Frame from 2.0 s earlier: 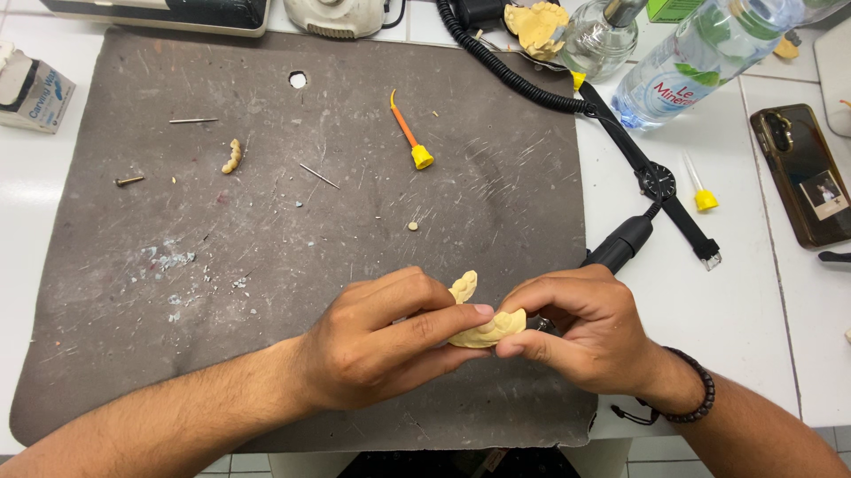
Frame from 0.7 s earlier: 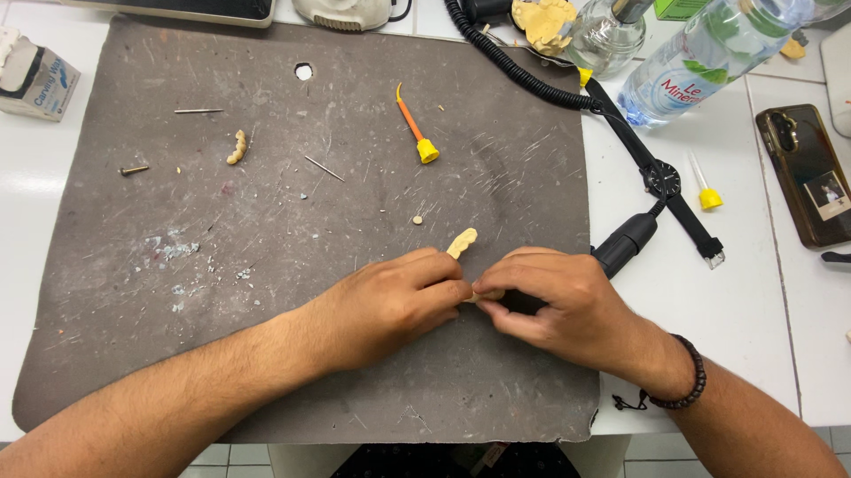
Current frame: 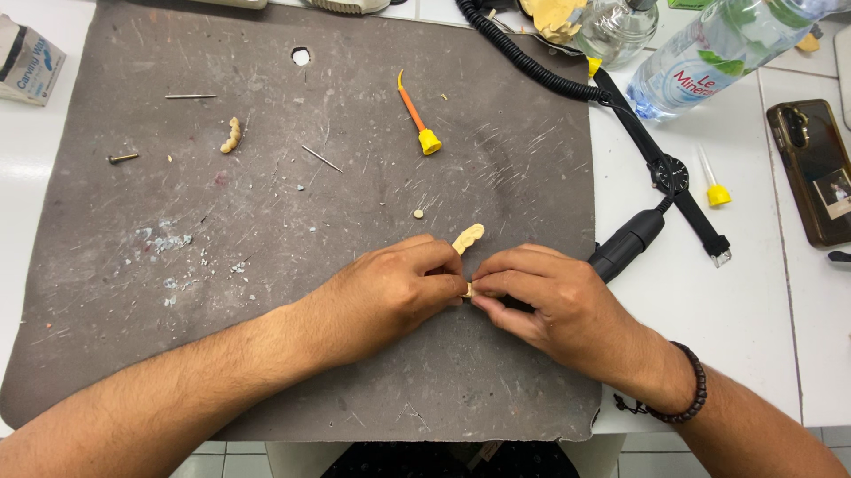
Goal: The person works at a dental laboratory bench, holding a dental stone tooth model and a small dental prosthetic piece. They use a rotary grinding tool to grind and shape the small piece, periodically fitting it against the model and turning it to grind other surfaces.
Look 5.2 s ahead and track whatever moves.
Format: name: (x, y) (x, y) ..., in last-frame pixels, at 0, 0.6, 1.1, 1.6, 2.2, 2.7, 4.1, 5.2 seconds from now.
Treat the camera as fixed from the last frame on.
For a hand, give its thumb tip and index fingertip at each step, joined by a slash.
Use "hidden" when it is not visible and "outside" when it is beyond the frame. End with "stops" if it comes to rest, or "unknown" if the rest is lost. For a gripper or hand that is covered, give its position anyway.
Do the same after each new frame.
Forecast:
small ivory dental crown: hidden hidden (470, 290) (472, 290) (507, 324) (504, 335) (498, 319) (473, 296)
black rotary grinding handpiece: (622, 248) (622, 248) (622, 248) (622, 248) (622, 248) (622, 248) (622, 248) (618, 184)
left hand: (452, 306)/(456, 295) (447, 307)/(459, 294) (445, 309)/(462, 295) (450, 306)/(460, 294) (486, 346)/(501, 313) (486, 346)/(495, 316) (480, 325)/(498, 308) (459, 311)/(469, 291)
right hand: (479, 308)/(478, 287) (479, 312)/(478, 288) (481, 310)/(478, 287) (485, 303)/(486, 284) (523, 304)/(512, 291) (531, 329)/(522, 310) (527, 319)/(525, 303) (615, 216)/(642, 163)

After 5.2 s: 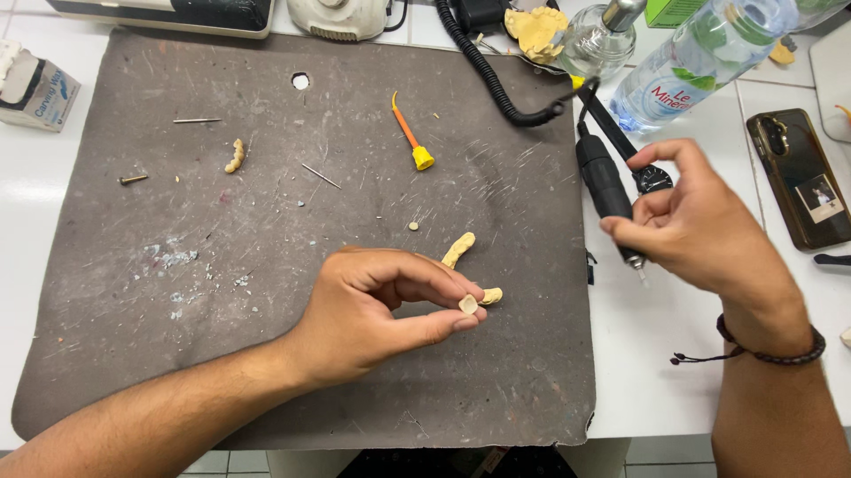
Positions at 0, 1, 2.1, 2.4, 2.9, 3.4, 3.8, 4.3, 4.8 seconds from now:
small ivory dental crown: (468, 304) (461, 283) (482, 337) (482, 338) (482, 339) (482, 341) (482, 341) (487, 365) (490, 410)
black rotary grinding handpiece: (608, 194) (683, 259) (663, 346) (659, 345) (664, 343) (662, 348) (661, 349) (701, 310) (686, 293)
left hand: (455, 320)/(464, 299) (448, 296)/(464, 274) (472, 353)/(481, 328) (472, 354)/(480, 329) (471, 354)/(480, 332) (471, 354)/(479, 332) (472, 355)/(480, 333) (466, 369)/(488, 355) (467, 411)/(486, 398)
right hand: (607, 225)/(631, 173) (608, 285)/(585, 261) (523, 355)/(535, 323) (519, 354)/(530, 325) (523, 356)/(534, 324) (522, 360)/(530, 328) (518, 360)/(526, 329) (569, 307)/(574, 285) (558, 301)/(558, 282)

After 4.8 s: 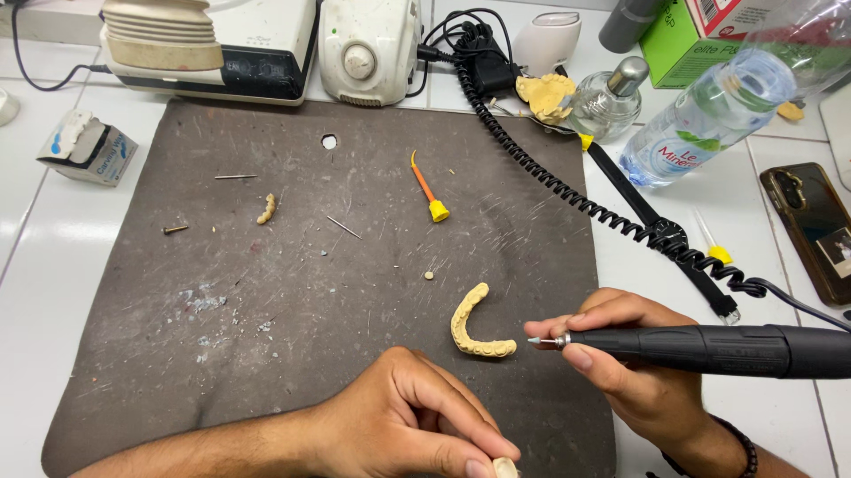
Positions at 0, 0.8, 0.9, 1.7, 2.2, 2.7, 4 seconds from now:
small ivory dental crown: (504, 467) (478, 363) (476, 356) (484, 382) (486, 387) (488, 389) (486, 396)
black rotary grinding handpiece: (705, 349) (704, 397) (705, 399) (683, 424) stops
left hand: (480, 467)/(500, 454) (460, 365)/(475, 352) (460, 367)/(476, 348) (464, 387)/(485, 369) (469, 394)/(487, 376) (472, 398)/(489, 381) (469, 405)/(483, 393)
right hand: (574, 352)/(573, 331) (561, 395)/(561, 352) (558, 395)/(557, 353) (534, 409)/(541, 374) (531, 409)/(537, 374) (534, 414)/(540, 379) (537, 418)/(539, 385)

